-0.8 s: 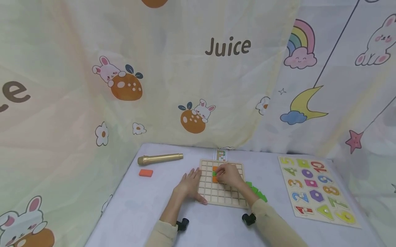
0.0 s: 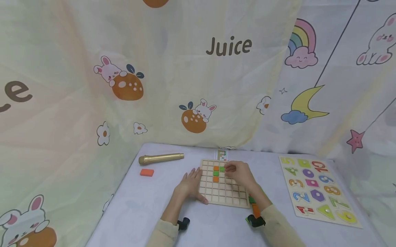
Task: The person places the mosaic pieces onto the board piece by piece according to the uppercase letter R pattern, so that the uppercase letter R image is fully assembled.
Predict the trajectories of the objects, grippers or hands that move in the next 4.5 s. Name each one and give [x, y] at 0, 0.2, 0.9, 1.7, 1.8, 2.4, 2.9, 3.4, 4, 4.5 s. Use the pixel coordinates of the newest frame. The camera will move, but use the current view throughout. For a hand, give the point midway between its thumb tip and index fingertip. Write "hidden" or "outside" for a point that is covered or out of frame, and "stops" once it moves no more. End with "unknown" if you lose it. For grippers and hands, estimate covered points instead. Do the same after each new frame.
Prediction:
green square tile: [250, 184] [250, 184] [250, 184] [250, 184] [250, 183] [240, 177] [228, 177] [222, 180] stops
right hand: [226, 172] [231, 173] [248, 178] [252, 184] [252, 182] [243, 174] [231, 175] [224, 177] [225, 176] [234, 172]

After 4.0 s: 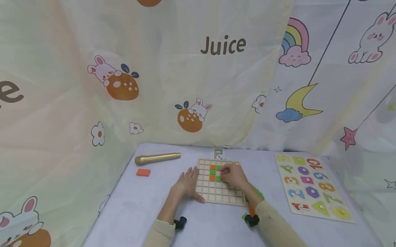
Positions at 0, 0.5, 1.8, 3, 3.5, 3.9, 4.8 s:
orange square tile: [249, 194] [249, 194] [250, 194] [241, 182] [232, 180] [228, 179] [226, 180]
right hand: [222, 175] [230, 171] [252, 191] [244, 178] [235, 175] [230, 176] [230, 176]

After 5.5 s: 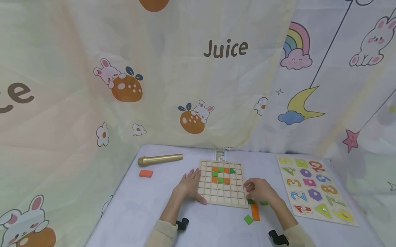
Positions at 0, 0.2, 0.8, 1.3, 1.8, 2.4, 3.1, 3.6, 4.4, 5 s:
dark green quarter-circle tile: [251, 202] [250, 199] [250, 191] [246, 184] [239, 182] [233, 181] stops
right hand: [247, 193] [249, 196] [249, 187] [246, 180] [242, 178] [237, 177] [236, 178] [237, 177] [257, 186] [254, 188]

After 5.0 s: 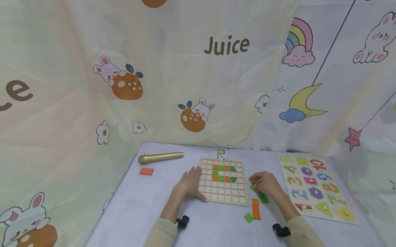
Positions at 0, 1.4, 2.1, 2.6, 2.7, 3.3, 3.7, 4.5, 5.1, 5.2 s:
green square tile: [253, 187] [236, 174] stops
right hand: [255, 186] [240, 169] [237, 172] [243, 171] [244, 172] [252, 180] [258, 190] stops

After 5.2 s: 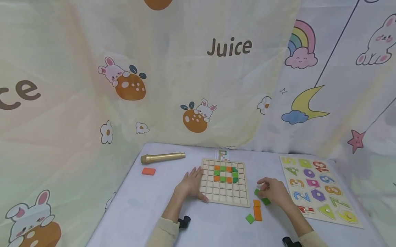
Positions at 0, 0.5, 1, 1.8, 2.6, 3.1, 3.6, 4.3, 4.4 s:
green square tile: [257, 193] [245, 187] [234, 185] [219, 183] [216, 184] stops
right hand: [260, 191] [250, 183] [237, 182] [222, 180] [219, 183] [228, 179] [243, 183] [255, 202] [255, 202]

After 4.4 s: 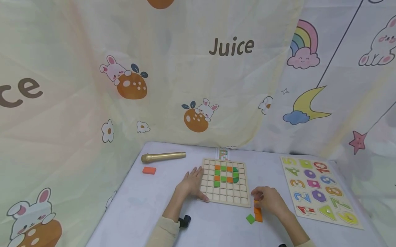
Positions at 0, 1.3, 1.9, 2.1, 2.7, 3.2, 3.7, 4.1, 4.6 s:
orange tile: [257, 203] [234, 187] [224, 185] stops
right hand: [255, 203] [236, 182] [226, 181] [226, 182] [228, 183] [241, 185] [254, 198] [258, 212] [258, 212]

